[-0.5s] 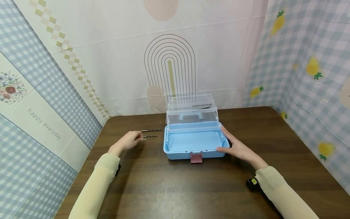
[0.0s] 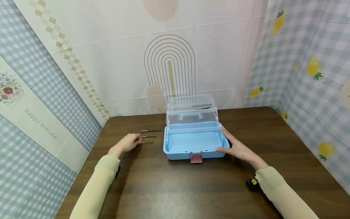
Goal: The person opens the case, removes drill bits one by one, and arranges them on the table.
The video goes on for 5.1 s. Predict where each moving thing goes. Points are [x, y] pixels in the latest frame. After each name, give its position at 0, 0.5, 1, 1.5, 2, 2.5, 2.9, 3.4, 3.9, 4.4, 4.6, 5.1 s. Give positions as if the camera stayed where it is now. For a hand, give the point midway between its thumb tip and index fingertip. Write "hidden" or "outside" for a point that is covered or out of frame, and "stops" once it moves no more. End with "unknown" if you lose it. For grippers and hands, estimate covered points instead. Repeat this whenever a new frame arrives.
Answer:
left hand: [142, 142] [142, 142] [142, 142] [142, 142] [142, 142] [143, 141] [142, 135] [148, 125] [155, 115] [164, 109] [168, 107] [177, 102]

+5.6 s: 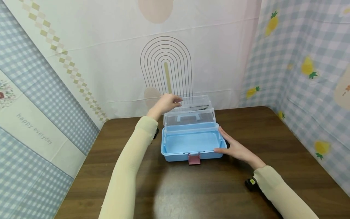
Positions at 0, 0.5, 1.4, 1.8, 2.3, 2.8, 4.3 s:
left hand: [184, 103] [190, 106] [192, 108] [192, 108] [192, 108] [192, 108] [190, 111]

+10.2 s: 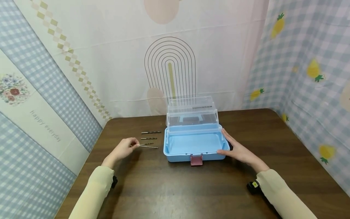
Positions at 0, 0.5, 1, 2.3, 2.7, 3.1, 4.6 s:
left hand: [140, 145] [141, 148] [141, 149] [142, 149] [142, 149] [142, 146] [151, 121]

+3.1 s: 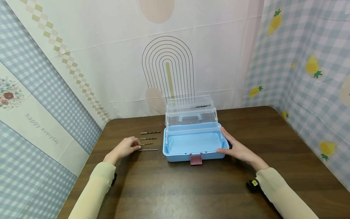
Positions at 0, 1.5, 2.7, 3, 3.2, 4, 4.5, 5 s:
left hand: [142, 147] [150, 122] [183, 93] [186, 85] [187, 89] [192, 99] [193, 105] [194, 107]

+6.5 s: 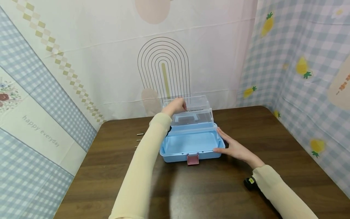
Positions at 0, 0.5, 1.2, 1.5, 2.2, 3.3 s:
long gray twist drill bit: [194, 108] [193, 110] [192, 109] [192, 109] [192, 108] [189, 99]
left hand: [187, 111] [186, 111] [187, 111] [187, 110] [186, 108] [182, 100]

